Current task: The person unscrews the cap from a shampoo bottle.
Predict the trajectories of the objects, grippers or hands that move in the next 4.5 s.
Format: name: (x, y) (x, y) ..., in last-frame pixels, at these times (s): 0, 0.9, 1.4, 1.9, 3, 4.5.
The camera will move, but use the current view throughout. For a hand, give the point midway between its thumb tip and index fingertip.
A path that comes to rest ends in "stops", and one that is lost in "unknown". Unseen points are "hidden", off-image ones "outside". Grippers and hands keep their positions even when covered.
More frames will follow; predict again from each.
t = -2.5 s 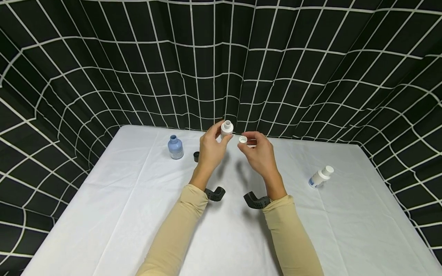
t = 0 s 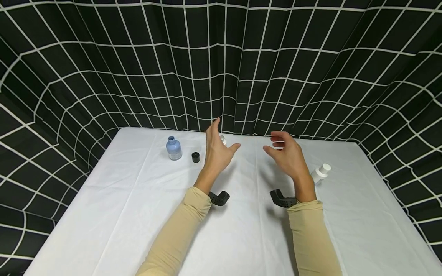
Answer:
white shampoo bottle with blue label: (319, 175) (319, 175) (319, 175) (320, 173) (281, 156) (252, 151)
white shampoo bottle cap: (325, 168) (325, 168) (325, 168) (327, 166) (286, 149) (259, 142)
left hand: (233, 130) (299, 149) (324, 162) (330, 172) (290, 155) (266, 150)
right hand: (273, 140) (329, 145) (332, 159) (328, 166) (288, 149) (259, 141)

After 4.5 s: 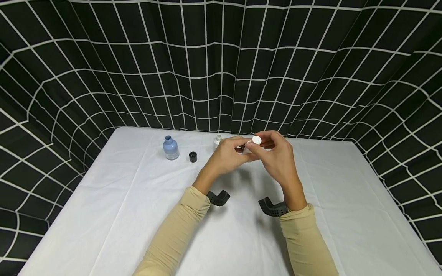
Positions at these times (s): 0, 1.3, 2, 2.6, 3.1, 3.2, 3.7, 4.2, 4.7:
left hand: (264, 149) (258, 160) (260, 154) (257, 153) (258, 155) stops

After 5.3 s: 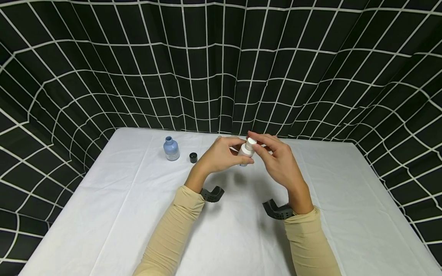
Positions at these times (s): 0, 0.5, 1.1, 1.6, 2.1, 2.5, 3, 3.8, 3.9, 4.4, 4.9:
white shampoo bottle cap: (251, 142) (255, 142) (255, 141) (256, 142) (256, 142) (253, 141) (257, 143) (256, 143) (256, 143) (261, 141) (271, 136)
right hand: (255, 139) (259, 140) (255, 140) (257, 140) (257, 142) (256, 139) (258, 142) (255, 142) (255, 143) (260, 140) (277, 136)

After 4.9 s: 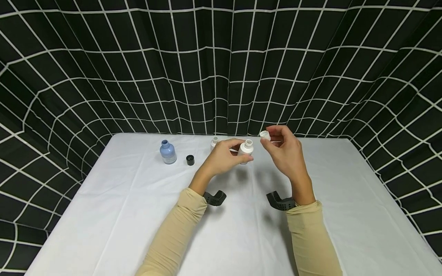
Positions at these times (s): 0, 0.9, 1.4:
white shampoo bottle with blue label: (244, 151) (262, 144) (259, 150)
white shampoo bottle cap: (264, 135) (276, 150) (274, 157)
left hand: (256, 152) (271, 143) (268, 149)
right hand: (270, 135) (279, 151) (278, 158)

